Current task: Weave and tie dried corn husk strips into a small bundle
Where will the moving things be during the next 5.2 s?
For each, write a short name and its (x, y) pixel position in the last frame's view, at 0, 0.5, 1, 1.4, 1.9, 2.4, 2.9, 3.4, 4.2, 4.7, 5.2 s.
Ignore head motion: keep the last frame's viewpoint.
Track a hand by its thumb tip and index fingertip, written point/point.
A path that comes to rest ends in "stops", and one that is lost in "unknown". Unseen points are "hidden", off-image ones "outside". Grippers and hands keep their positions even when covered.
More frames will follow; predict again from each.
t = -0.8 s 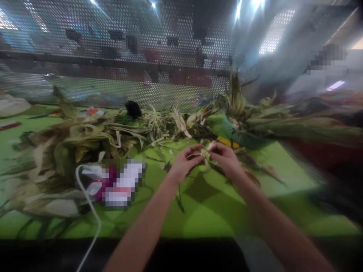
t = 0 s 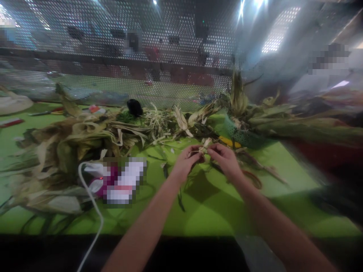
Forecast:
small tied corn husk bundle: (204, 149) (204, 150) (205, 150) (205, 150) (204, 150) (205, 153) (197, 153) (197, 152) (199, 154) stops
yellow-handled scissors: (250, 175) (250, 175) (250, 175) (250, 175) (250, 175) (250, 175) (236, 177) (232, 176) (222, 173) stops
right hand: (206, 151)/(207, 152) (206, 152)/(207, 152) (203, 154)/(207, 153) (203, 155)/(206, 155) (206, 152)/(208, 149) (209, 149)/(209, 150) (246, 180)/(241, 172) unknown

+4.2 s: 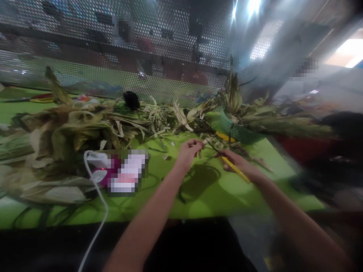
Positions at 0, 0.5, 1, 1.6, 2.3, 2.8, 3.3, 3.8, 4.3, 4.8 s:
small tied corn husk bundle: (202, 145) (202, 145) (202, 145) (202, 145) (203, 147) (206, 148) (209, 147) (205, 142) (212, 150) (210, 157)
yellow-handled scissors: (225, 159) (224, 158) (224, 158) (223, 157) (227, 149) (230, 144) (230, 144) (227, 148) (235, 157) (242, 165)
left hand: (204, 144)/(203, 146) (205, 145)/(203, 146) (206, 145)/(204, 146) (205, 145)/(203, 145) (203, 148)/(202, 143) (208, 148)/(203, 147) (209, 145)/(211, 148) (208, 145)/(209, 146) (213, 152)/(212, 156) (212, 158)/(212, 160)
right hand: (220, 166)/(215, 156) (219, 165)/(213, 156) (219, 165)/(213, 154) (218, 163)/(213, 157) (219, 154)/(219, 149) (217, 150)/(223, 141) (216, 147)/(225, 141) (217, 158)/(221, 147) unknown

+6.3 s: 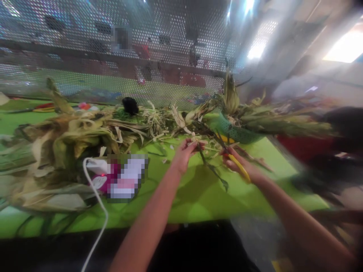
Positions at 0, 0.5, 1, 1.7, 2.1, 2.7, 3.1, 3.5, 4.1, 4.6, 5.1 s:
small tied corn husk bundle: (198, 146) (197, 141) (199, 143) (199, 144) (201, 143) (206, 148) (206, 149) (208, 148) stops
yellow-handled scissors: (230, 156) (215, 159) (214, 158) (216, 156) (232, 159) (255, 165) stops
left hand: (198, 142)/(195, 142) (200, 144)/(194, 142) (202, 145)/(196, 143) (203, 146)/(197, 143) (204, 147)/(200, 143) (209, 151)/(204, 148) (205, 149)/(203, 150) (210, 152)/(205, 150) (208, 155)/(206, 153) (209, 152)/(207, 151) (209, 154)/(206, 155)
right hand: (224, 163)/(221, 155) (209, 163)/(207, 159) (209, 160)/(204, 153) (212, 157)/(212, 161) unknown

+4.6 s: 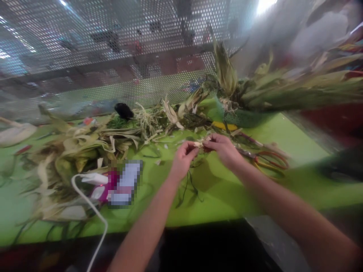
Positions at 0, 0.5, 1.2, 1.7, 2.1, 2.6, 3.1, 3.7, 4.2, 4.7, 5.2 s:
right hand: (201, 141)/(206, 144) (201, 144)/(205, 145) (199, 145)/(201, 143) (196, 148)/(202, 150) (198, 145)/(200, 142) (200, 144)/(201, 147) (200, 144)/(206, 149) (197, 144)/(205, 149) stops

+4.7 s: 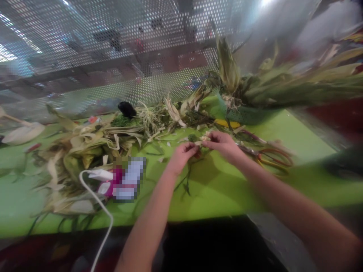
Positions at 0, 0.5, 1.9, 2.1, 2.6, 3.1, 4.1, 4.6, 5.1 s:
small tied corn husk bundle: (201, 143) (200, 142) (199, 145) (198, 141) (188, 137) (185, 136) hidden hidden hidden
long pale corn husk: (174, 112) (174, 112) (174, 112) (174, 112) (174, 112) (174, 112) (174, 112) (171, 108) (174, 95)
left hand: (200, 147)/(199, 150) (202, 148)/(201, 142) (201, 148)/(199, 148) (200, 144)/(198, 138) (197, 138)/(190, 131) (184, 133)/(185, 135) (135, 108)/(126, 108) (179, 116)/(174, 121) (171, 116)/(167, 117)
right hand: (201, 142)/(206, 144) (199, 143)/(206, 144) (199, 143)/(206, 145) (201, 142)/(203, 136) (198, 148)/(203, 152) (200, 146)/(200, 157) (200, 145)/(197, 145) (199, 147)/(198, 146) (201, 144)/(200, 142)

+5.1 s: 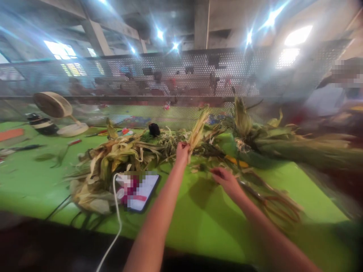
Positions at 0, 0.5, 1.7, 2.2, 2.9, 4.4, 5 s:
long pale corn husk: (197, 131) (209, 139) (207, 136) (211, 145) (210, 141) stops
left hand: (190, 145)/(187, 145) (201, 155)/(197, 155) (201, 152)/(207, 162) (204, 153)/(208, 161) (205, 155)/(205, 156) (199, 154)/(201, 155) (199, 154)/(201, 153)
right hand: (212, 176)/(211, 173) (205, 144)/(206, 145) (210, 144)/(209, 142) (214, 141)/(220, 139) (219, 137)/(225, 135) (217, 139)/(223, 136) (214, 141)/(219, 140)

